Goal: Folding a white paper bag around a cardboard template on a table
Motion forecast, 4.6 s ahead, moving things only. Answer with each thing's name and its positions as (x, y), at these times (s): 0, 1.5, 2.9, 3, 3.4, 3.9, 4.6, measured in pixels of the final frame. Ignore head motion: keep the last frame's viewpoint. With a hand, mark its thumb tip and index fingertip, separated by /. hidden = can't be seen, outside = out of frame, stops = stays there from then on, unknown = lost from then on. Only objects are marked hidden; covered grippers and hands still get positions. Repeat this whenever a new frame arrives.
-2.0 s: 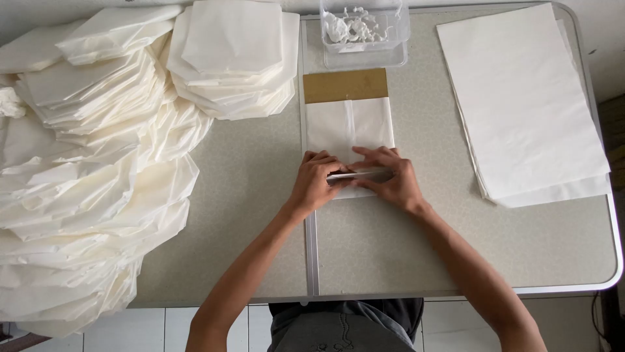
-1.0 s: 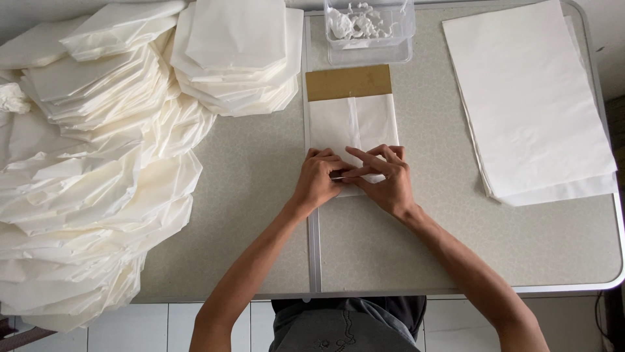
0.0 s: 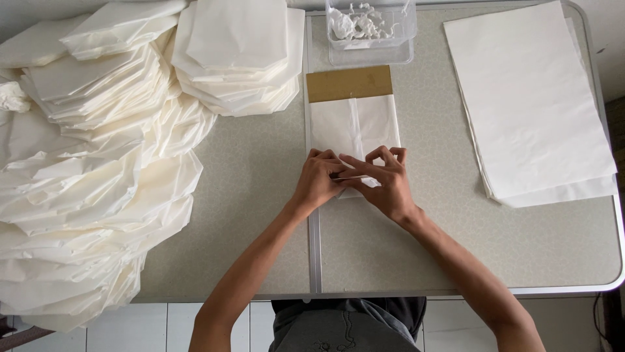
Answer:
left hand: (354, 177)/(348, 182) (353, 175)/(350, 172) (328, 186)/(347, 163) (322, 184)/(344, 162) (313, 183)/(343, 163) (314, 180)/(326, 174) (327, 185)/(325, 183)
right hand: (343, 181)/(345, 154) (368, 170)/(387, 124) (390, 177)/(377, 141) (393, 176)/(379, 142) (403, 175)/(381, 145) (399, 178)/(377, 154) (388, 183)/(373, 150)

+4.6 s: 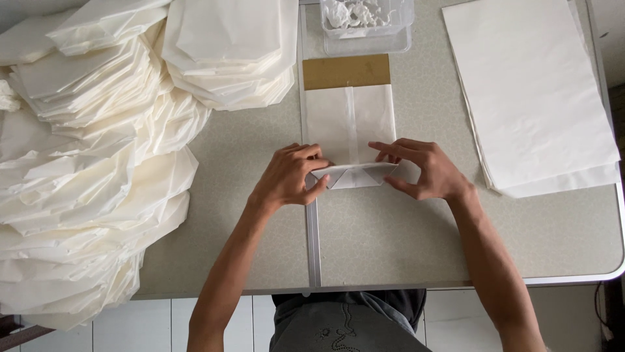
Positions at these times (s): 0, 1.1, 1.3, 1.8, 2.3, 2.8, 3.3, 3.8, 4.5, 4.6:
left hand: (325, 179)/(323, 176) (354, 198)/(353, 169) (353, 180)/(352, 166) (349, 165)/(349, 165) (344, 160)/(350, 151) (348, 175)/(351, 149) (348, 175)/(352, 149) (353, 171)/(350, 149) (356, 169)/(353, 154) (355, 170)/(352, 155)
right hand: (386, 175)/(371, 142) (368, 192)/(361, 145) (370, 182)/(361, 142) (359, 173)/(354, 137) (367, 164)/(361, 163) (373, 168)/(363, 169) (372, 172)/(356, 171) (358, 172)/(354, 144) (357, 170)/(355, 139) (357, 170)/(354, 138)

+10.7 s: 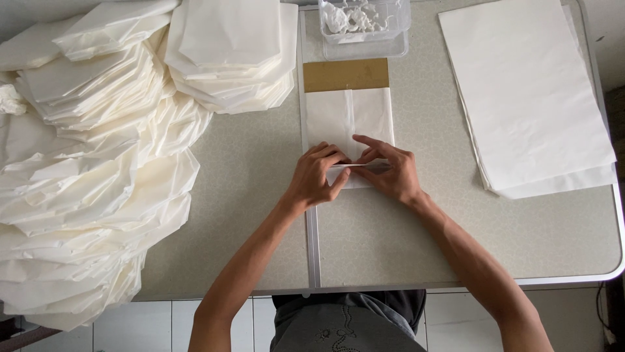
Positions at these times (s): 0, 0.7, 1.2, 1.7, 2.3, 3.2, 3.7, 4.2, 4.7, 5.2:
left hand: (349, 171)/(349, 167) (350, 171)/(351, 166) (350, 171)/(351, 166) (348, 166)/(348, 166) (344, 158)/(344, 167) (350, 171)/(347, 161) (334, 190)/(349, 156) (345, 172)/(345, 161) (331, 174)/(338, 163) (339, 181)/(340, 178)
right hand: (355, 170)/(356, 136) (355, 173)/(364, 130) (367, 159)/(377, 125) (357, 169)/(358, 136) (362, 165)/(358, 136) (360, 172)/(356, 132) (376, 184)/(364, 128) (371, 174)/(364, 139) (400, 171)/(374, 141) (396, 165)/(380, 132)

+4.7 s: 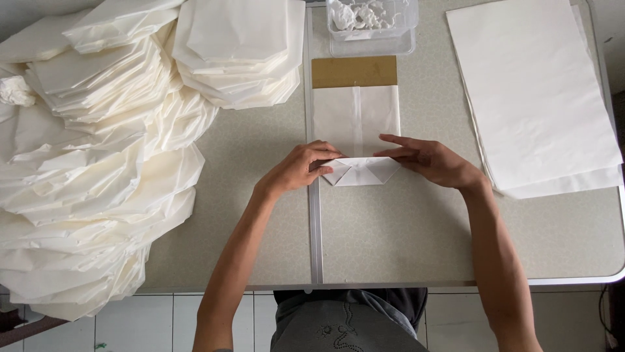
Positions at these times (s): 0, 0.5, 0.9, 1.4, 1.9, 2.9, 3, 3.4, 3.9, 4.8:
left hand: (336, 171)/(343, 160) (344, 178)/(345, 175) (344, 172)/(343, 172) (318, 167)/(345, 149) (349, 155)/(351, 150) (351, 194)/(351, 138) (350, 195)/(351, 139) (350, 167)/(351, 140) (333, 166)/(346, 150) (333, 165)/(337, 137)
right hand: (405, 169)/(379, 138) (401, 163)/(385, 130) (409, 166)/(387, 127) (408, 166)/(386, 129) (362, 174)/(363, 137) (355, 178)/(362, 127) (362, 169)/(368, 125) (365, 170)/(370, 122) (375, 186)/(372, 130) (389, 174)/(375, 136)

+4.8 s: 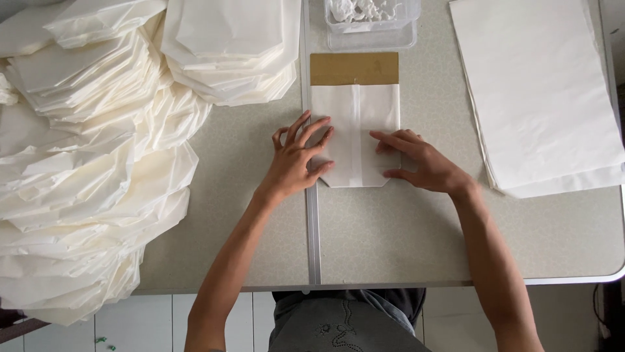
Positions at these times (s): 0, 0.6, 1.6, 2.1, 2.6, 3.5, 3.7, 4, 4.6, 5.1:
white paper bag: (355, 135) (356, 135) (366, 155) (364, 174) (356, 125) (375, 119) (383, 116) (441, 101) (388, 89) (355, 109)
brown cardboard template: (354, 69) (354, 69) (326, 102) (305, 153) (282, 138) (292, 133) (297, 131) (320, 122) (348, 150) (372, 165)
left hand: (331, 163)/(335, 135) (296, 143)/(297, 106) (275, 124)/(279, 127) (307, 136)/(301, 137) (301, 127)/(287, 138) (296, 116)/(284, 134) (296, 113)/(282, 131) (291, 119)/(274, 114) (321, 133)/(303, 96) (354, 171)/(359, 153)
right hand: (389, 173)/(374, 134) (386, 152)/(378, 131) (396, 144)/(410, 96) (392, 137)/(389, 104) (413, 109)/(427, 71) (433, 102)/(459, 68) (429, 100)/(458, 65) (493, 82)/(539, 52) (377, 148)/(377, 119) (376, 136)/(376, 115)

